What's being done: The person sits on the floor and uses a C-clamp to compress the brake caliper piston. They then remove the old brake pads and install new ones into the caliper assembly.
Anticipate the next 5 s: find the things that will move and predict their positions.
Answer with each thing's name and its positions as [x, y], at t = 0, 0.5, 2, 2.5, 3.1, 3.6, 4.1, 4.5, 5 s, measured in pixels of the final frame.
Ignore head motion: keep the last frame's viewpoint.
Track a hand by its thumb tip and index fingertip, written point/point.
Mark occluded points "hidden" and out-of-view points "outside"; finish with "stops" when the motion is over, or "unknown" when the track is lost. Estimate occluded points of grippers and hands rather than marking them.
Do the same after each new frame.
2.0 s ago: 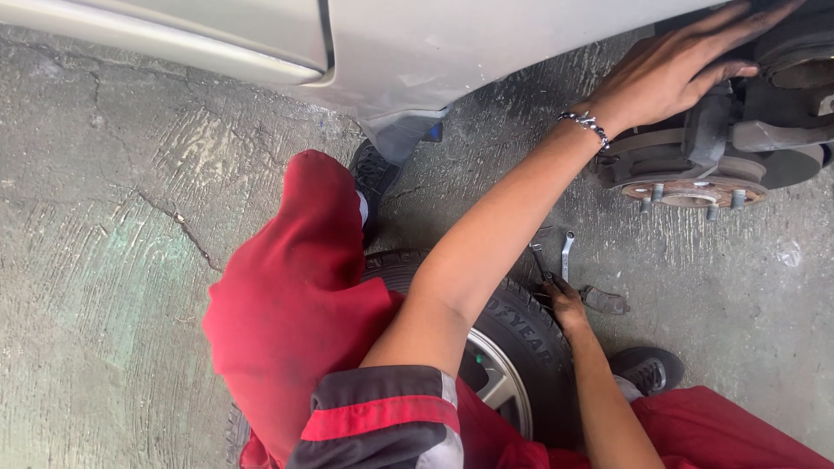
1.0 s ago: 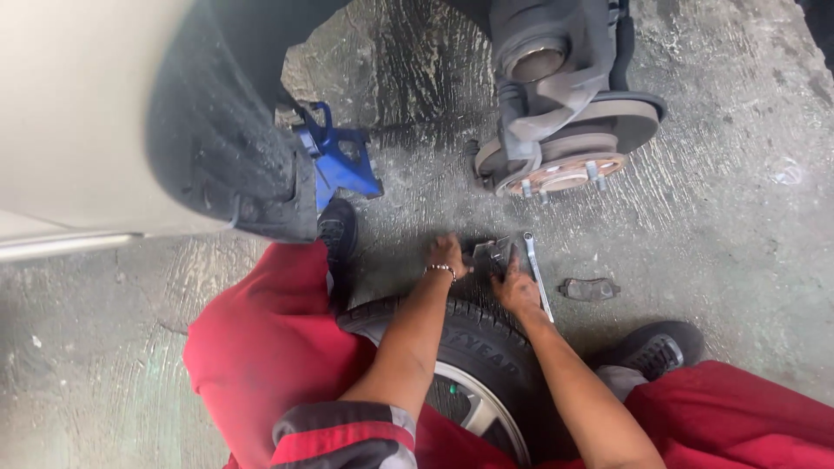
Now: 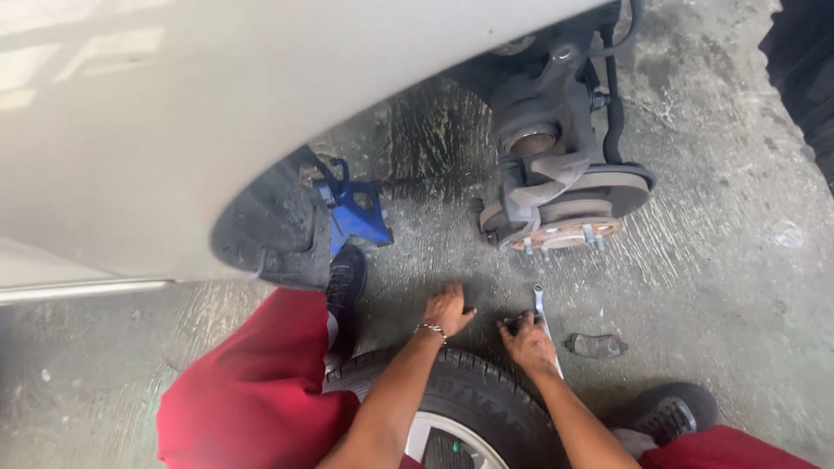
metal screw clamp (brake piston compressor): [519, 323] [518, 331] [514, 191] [521, 194] [606, 254] [608, 234] [527, 181] [524, 177] [517, 175]
worn brake pad: [456, 229] [447, 171] [487, 179] [497, 178] [501, 178] [496, 186] [497, 182] [501, 181] [501, 174]
left hand: [470, 319]/[457, 292] [439, 189]/[422, 175] [502, 192]/[502, 171] [505, 183]/[506, 167] [511, 186]/[514, 175] [516, 209]/[515, 172] [508, 197]/[516, 173] [500, 171]/[516, 191] [508, 179]/[510, 161]
right hand: [500, 324]/[532, 312] [503, 334]/[538, 321] [478, 235]/[533, 139] [492, 233]/[539, 140] [508, 237]/[537, 163] [521, 207]/[515, 151] [527, 213]/[556, 142] [521, 193]/[559, 125] [524, 207]/[534, 153]

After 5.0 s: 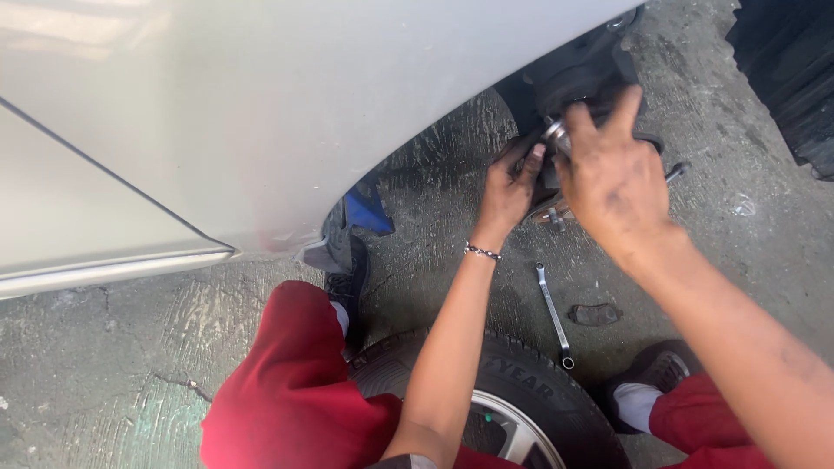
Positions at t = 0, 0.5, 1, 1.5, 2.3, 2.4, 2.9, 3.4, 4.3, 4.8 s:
metal screw clamp (brake piston compressor): [560, 135] [503, 294] [518, 290] [516, 283] [504, 279] [503, 278] [494, 275] [496, 276] [490, 265] [490, 262]
worn brake pad: [532, 143] [548, 122] [583, 133] [576, 125] [562, 198] [558, 186] [539, 120] [532, 105] [539, 97] [541, 105]
left hand: [540, 146]/[536, 132] [538, 143]/[521, 128] [575, 156]/[553, 141] [560, 148]/[551, 134] [543, 189]/[538, 185] [542, 186]/[536, 177] [522, 146]/[517, 138] [517, 134]/[511, 124] [519, 127]/[511, 109] [513, 134]/[504, 114]
right hand: [567, 166]/[577, 112] [494, 304]/[505, 287] [475, 280]/[487, 263] [477, 278]/[498, 259] [463, 269]/[482, 241] [465, 271]/[483, 242] [479, 282]/[499, 253] [487, 291]/[501, 269] [486, 277]/[486, 245] [481, 280]/[488, 239]

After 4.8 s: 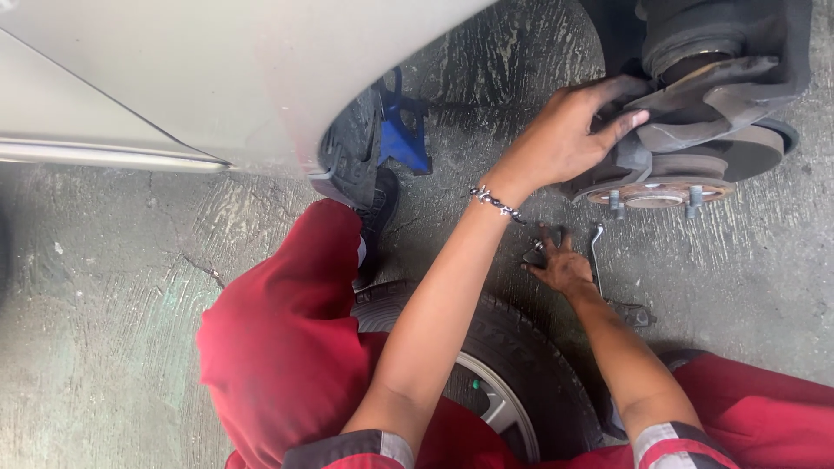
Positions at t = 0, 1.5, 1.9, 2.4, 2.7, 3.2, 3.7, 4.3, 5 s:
metal screw clamp (brake piston compressor): [540, 248] [535, 236] [533, 224] [537, 223] [538, 225] [543, 221] [540, 224] [546, 222] [620, 183]
left hand: [645, 116]/[637, 84] [518, 224]/[529, 229] [522, 211]/[530, 214] [516, 213]/[528, 207] [518, 208]/[530, 204] [527, 214]/[539, 207] [519, 215]/[526, 215] [536, 204]/[541, 206] [617, 156]/[632, 130]
right hand: [524, 264]/[545, 222] [517, 248]/[542, 212] [539, 240]/[550, 209] [545, 232]/[569, 211] [546, 234]/[565, 220] [548, 226]/[567, 223] [548, 225]/[564, 218] [545, 227]/[576, 203] [608, 198]/[642, 162]

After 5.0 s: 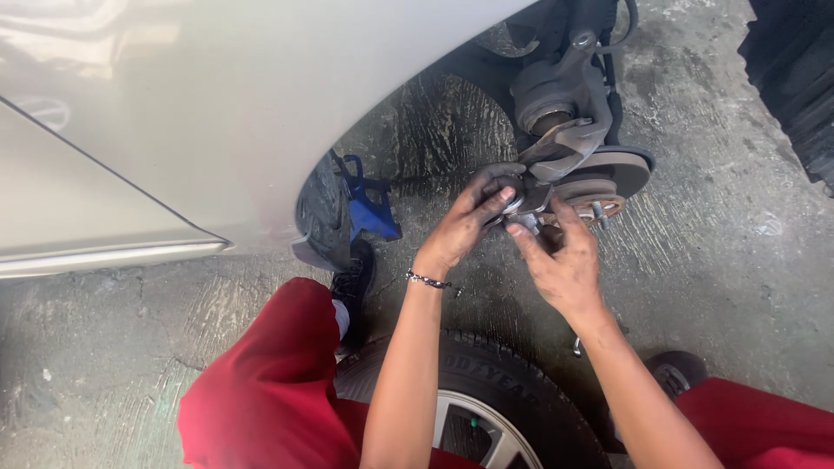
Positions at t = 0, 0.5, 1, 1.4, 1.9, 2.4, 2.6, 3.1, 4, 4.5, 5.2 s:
metal screw clamp (brake piston compressor): [524, 212] [543, 202] [530, 200] [533, 177] [526, 140] [533, 148] [539, 151] [545, 163] [537, 164] [534, 163] [546, 165]
worn brake pad: [556, 137] [556, 137] [545, 145] [540, 143] [509, 153] [521, 152] [523, 148] [529, 136] [535, 130] [543, 130] [541, 125]
left hand: [513, 192]/[524, 170] [518, 174]/[538, 150] [520, 183]/[512, 151] [515, 169]/[509, 147] [510, 165]/[501, 148] [519, 170]/[500, 138] [516, 169]/[504, 138] [506, 166]/[506, 152] [516, 166]/[515, 154] [520, 160]/[508, 129] [518, 152]/[520, 142]
right hand: [517, 226]/[539, 193] [540, 214]/[562, 185] [529, 214]/[550, 188] [531, 181]/[557, 156] [507, 143]/[562, 109] [504, 153]/[565, 110] [514, 155]/[578, 126] [528, 161]/[603, 108] [537, 180]/[607, 105] [532, 178]/[601, 105] [545, 174]/[612, 109]

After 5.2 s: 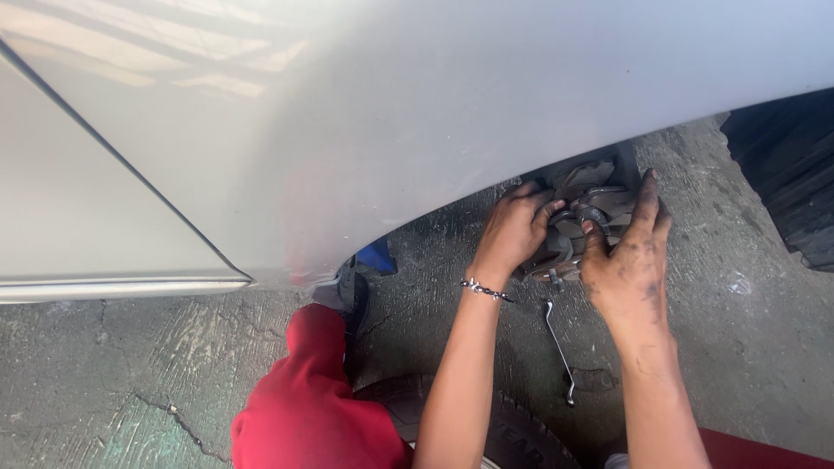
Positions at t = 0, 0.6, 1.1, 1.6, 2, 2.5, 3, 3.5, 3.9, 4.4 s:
worn brake pad: [580, 180] [592, 171] [596, 162] [591, 167] [592, 166] [590, 165] [590, 167] [589, 164] [591, 168] [574, 167]
left hand: [556, 204]/[556, 194] [561, 195]/[559, 190] [562, 191]/[555, 181] [557, 195]/[548, 186] [559, 195]/[548, 185] [560, 196]/[547, 185] [559, 198]/[548, 187] [551, 191]/[544, 190] [557, 187]/[549, 196] [507, 133]/[506, 130]
right hand: [588, 227]/[658, 174] [586, 240]/[655, 191] [588, 269]/[610, 236] [627, 255]/[602, 244] [585, 278]/[609, 242] [637, 263]/[580, 265] [594, 285]/[624, 266] [599, 272]/[609, 263] [601, 282]/[612, 260] [584, 284]/[583, 259]

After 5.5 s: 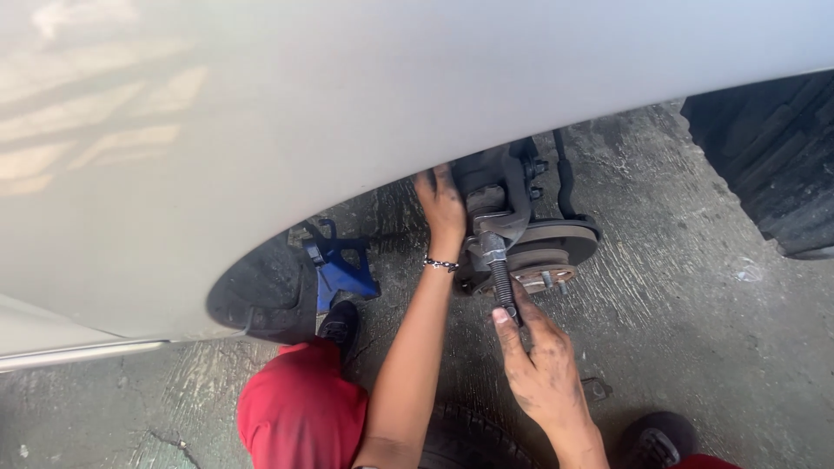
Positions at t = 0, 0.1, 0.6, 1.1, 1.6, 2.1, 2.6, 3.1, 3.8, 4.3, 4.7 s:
metal screw clamp (brake piston compressor): [498, 262] [494, 263] [504, 258] [517, 251] [516, 254] [531, 250] [516, 250] [505, 249] [538, 252] [515, 251] [543, 244]
worn brake pad: [483, 203] [483, 203] [484, 202] [492, 196] [489, 198] [494, 196] [492, 198] [492, 195] [506, 199] [496, 196] [492, 192]
left hand: [440, 160]/[442, 152] [438, 161]/[447, 161] [465, 227]/[472, 224] [479, 233]/[483, 224] [481, 234]/[486, 223] [490, 234]/[493, 216] [489, 236]/[495, 219] [490, 234]/[496, 216] [497, 237]/[496, 220] [488, 233]/[488, 219] [493, 231]/[489, 213]
right hand: [496, 314]/[507, 283] [497, 316]/[510, 285] [510, 307]/[522, 277] [530, 299]/[536, 273] [535, 304]/[549, 281] [484, 338]/[494, 327] [510, 302]/[509, 304] [515, 309]/[518, 264] [522, 303]/[534, 307] [533, 281]/[512, 284] [523, 338]/[534, 339]

